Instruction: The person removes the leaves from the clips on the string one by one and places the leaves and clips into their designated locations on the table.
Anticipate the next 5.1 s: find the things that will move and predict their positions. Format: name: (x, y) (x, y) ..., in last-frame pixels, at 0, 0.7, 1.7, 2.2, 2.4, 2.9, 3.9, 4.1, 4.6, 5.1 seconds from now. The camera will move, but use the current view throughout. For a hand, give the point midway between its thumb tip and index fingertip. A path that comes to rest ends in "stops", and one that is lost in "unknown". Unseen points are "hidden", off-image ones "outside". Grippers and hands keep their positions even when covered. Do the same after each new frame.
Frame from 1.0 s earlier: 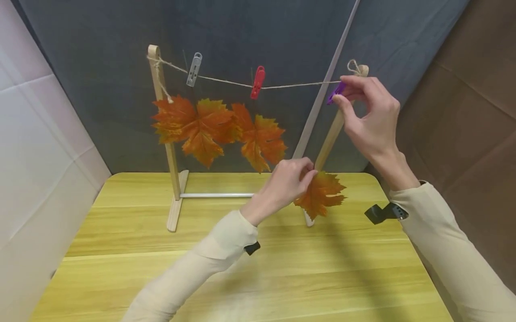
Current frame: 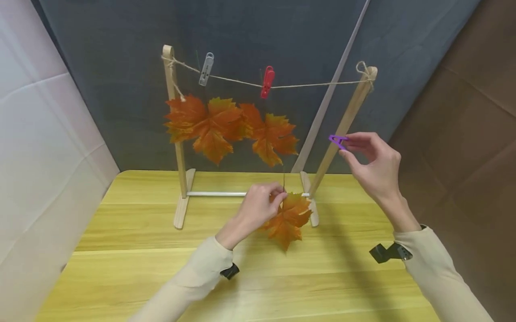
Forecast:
purple clip: (338, 140) (340, 171) (335, 208) (331, 222) (331, 227) (331, 235) stops
orange maple leaf: (286, 218) (247, 238) (171, 266) (158, 268) (156, 267) (156, 261) stops
left hand: (275, 195) (236, 205) (169, 224) (155, 231) (154, 232) (153, 230) (154, 212) (159, 207) (171, 192) (195, 182)
right hand: (332, 146) (338, 176) (333, 207) (328, 221) (328, 226) (327, 233) (332, 215) (332, 210) (322, 189) (309, 169)

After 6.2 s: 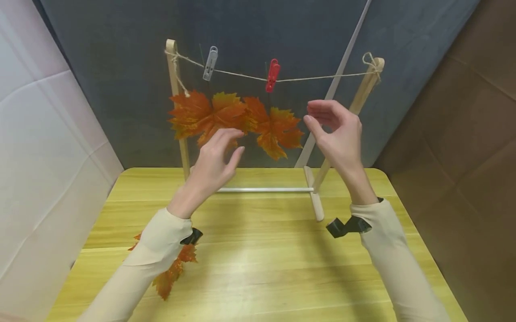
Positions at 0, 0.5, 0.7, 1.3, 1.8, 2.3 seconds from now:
orange maple leaf: (273, 129) (273, 129) (273, 129) (273, 129) (281, 137) (283, 136)
left hand: (233, 141) (244, 124) (246, 115) (257, 104) (261, 111) (262, 112)
right hand: (296, 112) (281, 90) (277, 81) (265, 67) (260, 71) (261, 74)

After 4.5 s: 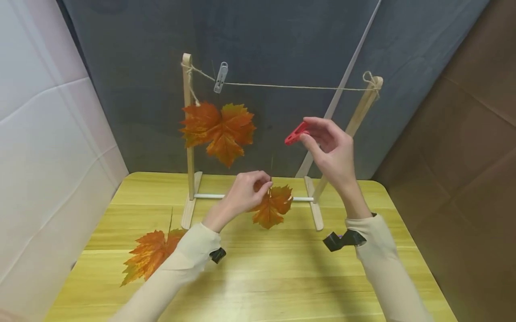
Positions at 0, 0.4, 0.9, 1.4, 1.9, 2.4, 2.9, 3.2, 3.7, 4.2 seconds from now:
red clip: (296, 133) (301, 153) (301, 183) (301, 212) (307, 233) (314, 245) (321, 251) (327, 253) (334, 254) (334, 253)
orange maple leaf: (270, 205) (260, 221) (247, 234) (243, 243) (242, 250) (244, 256) (242, 259) stops
left hand: (260, 185) (252, 194) (241, 200) (235, 208) (233, 216) (232, 222) stops
right hand: (291, 131) (296, 151) (298, 184) (299, 214) (303, 234) (309, 245) (316, 252) (321, 253) (329, 254) (331, 251)

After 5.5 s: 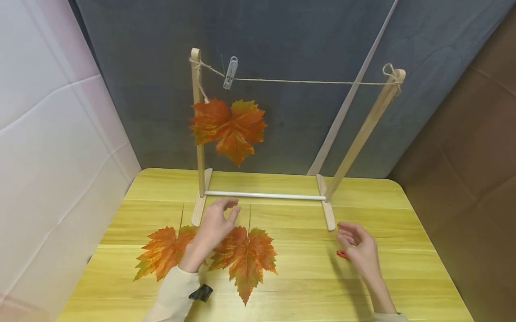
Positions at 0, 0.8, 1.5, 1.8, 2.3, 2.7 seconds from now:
left hand: (229, 204) (216, 187) (216, 164) (214, 152) (210, 128) (210, 115)
right hand: (325, 229) (298, 203) (276, 180) (270, 167) (254, 141) (243, 118)

